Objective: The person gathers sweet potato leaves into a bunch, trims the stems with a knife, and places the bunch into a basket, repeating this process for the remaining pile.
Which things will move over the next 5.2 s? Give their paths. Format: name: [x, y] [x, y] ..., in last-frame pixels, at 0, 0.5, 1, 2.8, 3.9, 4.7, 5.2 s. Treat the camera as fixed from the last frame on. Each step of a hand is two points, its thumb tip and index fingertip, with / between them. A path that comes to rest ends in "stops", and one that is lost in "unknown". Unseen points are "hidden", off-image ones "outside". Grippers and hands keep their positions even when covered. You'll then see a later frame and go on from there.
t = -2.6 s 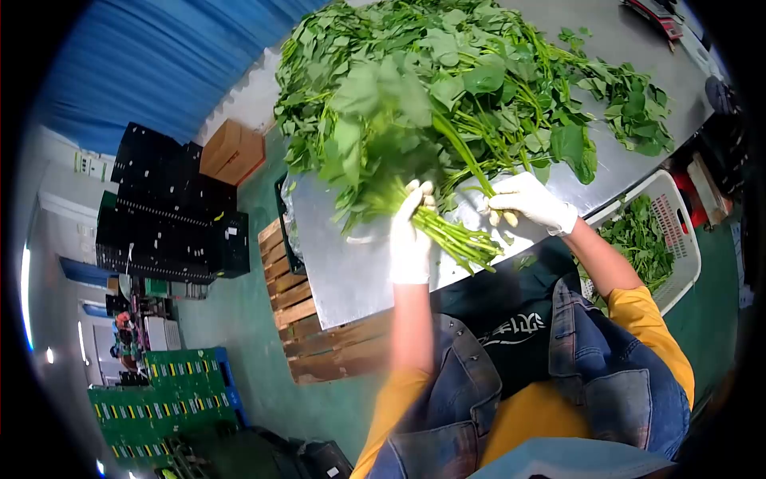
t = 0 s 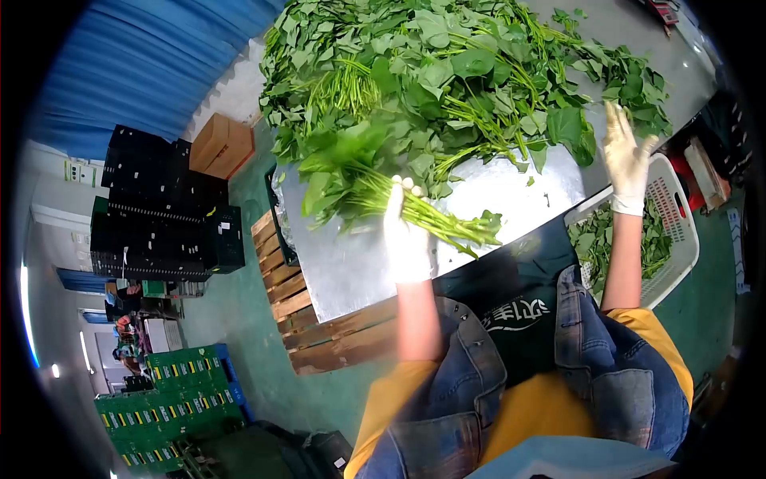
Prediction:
bunch of sweet potato leaves: [373, 192] [373, 193] [383, 196] [417, 145] [437, 130] [455, 134] [377, 150]
left hand: [393, 184]/[399, 182] [399, 196]/[400, 188] [407, 187]/[410, 187] [455, 163]/[446, 152] [468, 154]/[463, 142] [492, 170]/[484, 158] [403, 150]/[405, 142]
right hand: [639, 129]/[613, 104] [502, 138]/[503, 127] [528, 119]/[512, 116] [506, 158]/[504, 145] [494, 181]/[490, 166] [500, 149]/[492, 141] [639, 204]/[645, 190]

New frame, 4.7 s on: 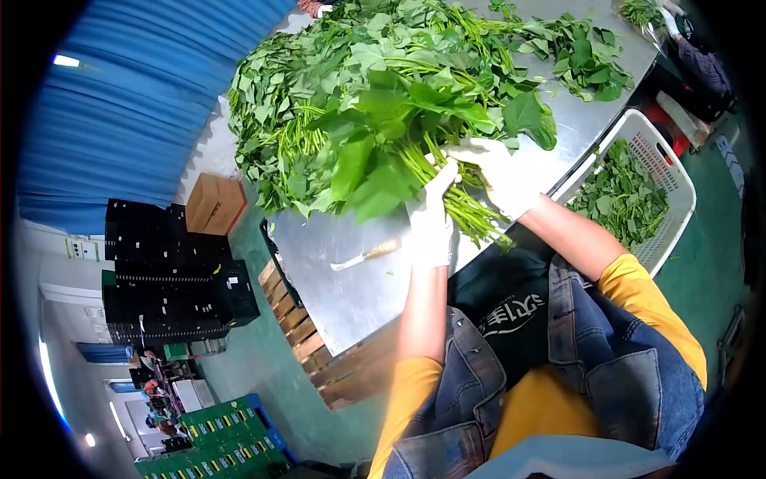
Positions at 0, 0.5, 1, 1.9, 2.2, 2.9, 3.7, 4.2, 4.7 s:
bunch of sweet potato leaves: [410, 156] [342, 189] [384, 172] [397, 171] [347, 207] [332, 231] [370, 184] [389, 174] [347, 212]
left hand: [453, 181]/[444, 171] [365, 183]/[366, 176] [427, 195]/[428, 184] [444, 183]/[437, 176] [392, 201]/[389, 192] [360, 226]/[356, 210] [404, 189]/[410, 177] [424, 191]/[424, 180] [368, 210]/[361, 199]
right hand: [451, 161]/[443, 155] [616, 169]/[620, 153] [455, 200]/[442, 206] [496, 176]/[486, 167] [513, 127]/[500, 127] [448, 102]/[453, 95] [444, 186]/[441, 197] [456, 188]/[450, 192] [521, 96]/[517, 85]

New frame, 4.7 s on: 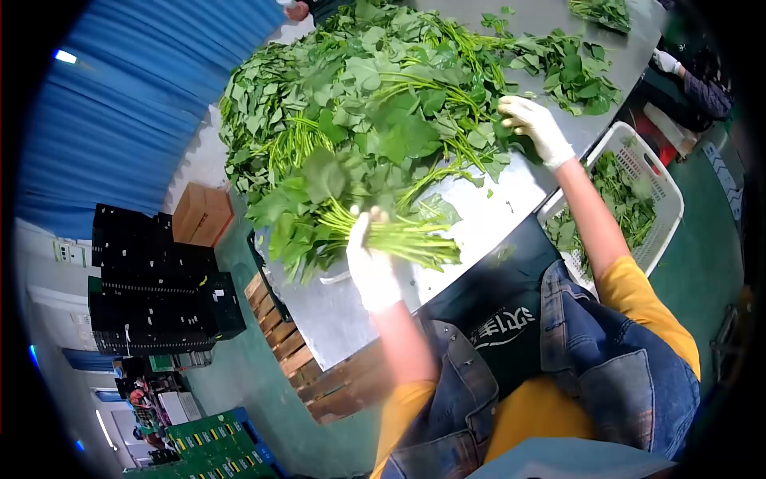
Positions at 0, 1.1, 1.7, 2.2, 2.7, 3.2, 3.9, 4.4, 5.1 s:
bunch of sweet potato leaves: [340, 225] [345, 202] [380, 159] [394, 163] [360, 182] [370, 198] [354, 196] [367, 210] [337, 240]
left hand: [362, 224]/[354, 212] [380, 196]/[371, 185] [419, 175]/[410, 170] [436, 171]/[425, 167] [398, 184]/[392, 182] [419, 193]/[406, 188] [404, 192]/[393, 186] [416, 214]/[408, 200] [370, 233]/[365, 227]
right hand: [513, 111]/[508, 100] [456, 143]/[450, 160] [454, 181]/[452, 199] [482, 180]/[472, 180] [590, 135]/[563, 112] [455, 183]/[453, 178] [572, 128]/[554, 114] [518, 172]/[511, 169] [453, 100]/[453, 90]

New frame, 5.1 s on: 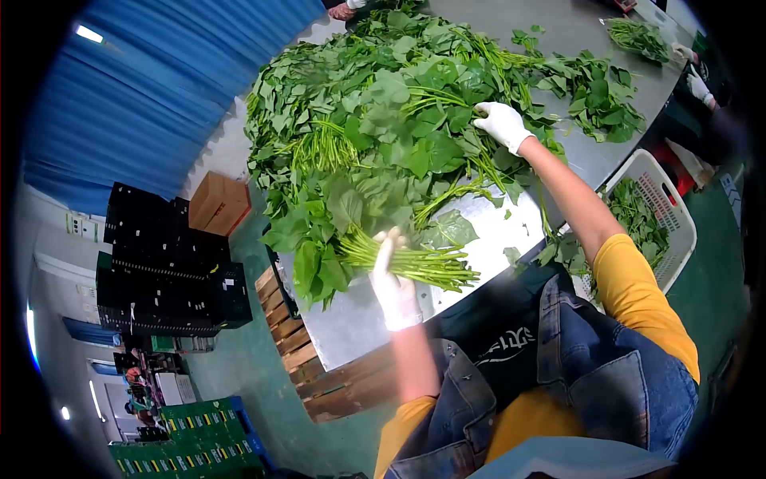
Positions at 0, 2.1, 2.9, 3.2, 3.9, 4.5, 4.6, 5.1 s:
bunch of sweet potato leaves: [354, 247] [308, 274] [308, 294] [322, 269] [337, 256] [333, 264] [346, 246] [386, 217]
leafy sweet potato sprig: hidden hidden hidden hidden hidden [558, 102] [550, 121] [512, 109]
left hand: [387, 243]/[383, 237] [329, 267]/[326, 261] [331, 286]/[323, 279] [345, 264]/[338, 254] [360, 255]/[356, 245] [360, 261]/[352, 251] [376, 248]/[369, 236] [415, 219]/[413, 210]
right hand: [479, 117]/[479, 108] [624, 190]/[632, 176] [616, 174]/[615, 158] [460, 281]/[444, 264] [611, 215]/[611, 193] [572, 143]/[565, 141] [560, 166]/[554, 172] [537, 178]/[533, 166]

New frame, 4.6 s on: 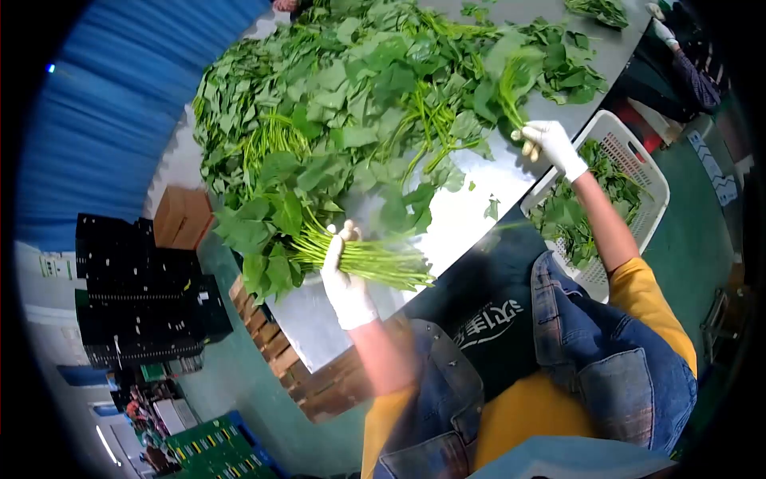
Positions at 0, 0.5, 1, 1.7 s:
bunch of sweet potato leaves: [306, 242] [344, 205] [317, 232] [290, 275]
leafy sweet potato sprig: [509, 86] [468, 76] [633, 88] hidden
left hand: [338, 239]/[330, 227] [375, 203]/[373, 194] [343, 230]/[341, 219] [318, 268]/[315, 253]
right hand: [524, 131]/[517, 138] [501, 144]/[495, 133] [624, 141]/[610, 130] [417, 136]/[416, 133]

